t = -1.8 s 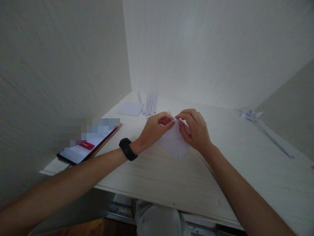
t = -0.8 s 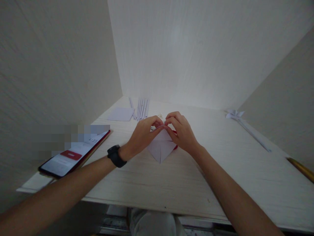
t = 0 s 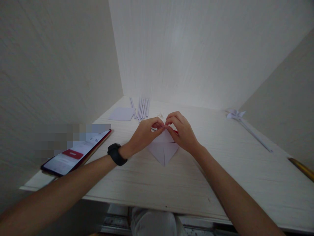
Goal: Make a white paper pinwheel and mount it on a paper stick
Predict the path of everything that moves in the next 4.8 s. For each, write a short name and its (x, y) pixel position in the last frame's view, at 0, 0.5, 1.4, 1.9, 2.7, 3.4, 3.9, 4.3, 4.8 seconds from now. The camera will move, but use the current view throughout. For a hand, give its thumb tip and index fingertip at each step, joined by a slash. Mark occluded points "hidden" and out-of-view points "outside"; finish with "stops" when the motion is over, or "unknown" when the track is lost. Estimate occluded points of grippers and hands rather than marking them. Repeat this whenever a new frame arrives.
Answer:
white paper square with diagonal slits: (163, 146) (163, 144) (164, 142) (163, 141) (164, 142) (162, 140) stops

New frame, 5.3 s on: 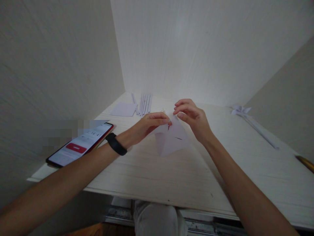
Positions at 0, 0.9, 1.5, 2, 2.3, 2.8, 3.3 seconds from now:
white paper square with diagonal slits: (169, 136) (164, 142) (161, 140) (162, 141) stops
left hand: (169, 122)/(171, 125) (170, 122)/(171, 128) (171, 123)/(171, 118) (170, 124)/(170, 117) (170, 122)/(169, 118) (171, 123)/(168, 123) (170, 124)/(168, 124)
right hand: (175, 114)/(173, 115) (171, 123)/(172, 124) (170, 122)/(171, 123) (169, 121)/(170, 123) (169, 119)/(170, 122) (170, 118)/(170, 121) (168, 120)/(171, 122)

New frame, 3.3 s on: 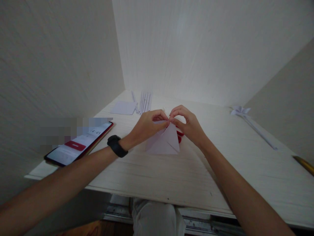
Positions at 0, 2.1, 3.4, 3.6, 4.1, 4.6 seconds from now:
white paper square with diagonal slits: (163, 139) (170, 133) (163, 124) stops
red-handled scissors: (177, 132) hidden (177, 116) (177, 117) (176, 119) (176, 119)
left hand: (171, 123)/(169, 123) (167, 115)/(166, 116) (164, 109)/(163, 111) stops
right hand: (168, 118)/(171, 121) (173, 133)/(172, 130) (170, 118)/(180, 117) (168, 119)/(180, 118) (169, 121)/(180, 119) (167, 122)/(180, 119)

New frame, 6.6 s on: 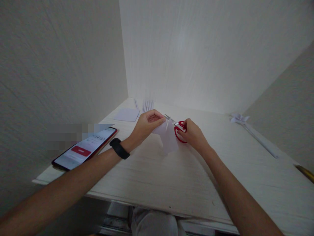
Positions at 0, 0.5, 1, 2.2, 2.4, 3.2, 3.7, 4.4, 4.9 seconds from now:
white paper square with diagonal slits: (167, 136) (166, 144) (162, 148) (165, 147) (164, 146) (165, 144) (164, 131) (167, 142) (166, 146)
red-handled scissors: (177, 126) (177, 131) (178, 137) stops
left hand: (168, 120)/(163, 120) (169, 126)/(166, 127) (168, 131)/(166, 131) (168, 131)/(167, 126) (168, 131)/(167, 126) (168, 130)/(167, 127) (160, 122)/(159, 117) (168, 128)/(166, 130) (169, 130)/(168, 132)
right hand: (179, 130)/(182, 127) (176, 133)/(180, 134) (173, 123)/(173, 125) (170, 129)/(170, 131) (171, 127)/(171, 131) (176, 122)/(174, 125) (177, 123)/(177, 125) (172, 126)/(172, 126) (170, 127)/(169, 128)

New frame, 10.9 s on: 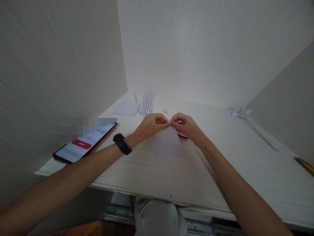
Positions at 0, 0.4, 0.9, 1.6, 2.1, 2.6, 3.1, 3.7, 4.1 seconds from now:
white paper square with diagonal slits: (164, 141) (163, 138) (163, 139) (168, 144) (168, 145) (170, 146) (169, 146) (167, 141) (158, 128)
left hand: (171, 125)/(168, 125) (170, 122)/(166, 123) (168, 123)/(168, 123) (173, 122)/(169, 123) (174, 123)/(169, 124) (174, 124)/(168, 124) (173, 124)/(169, 124) (174, 124)/(168, 122) (172, 118)/(169, 118)

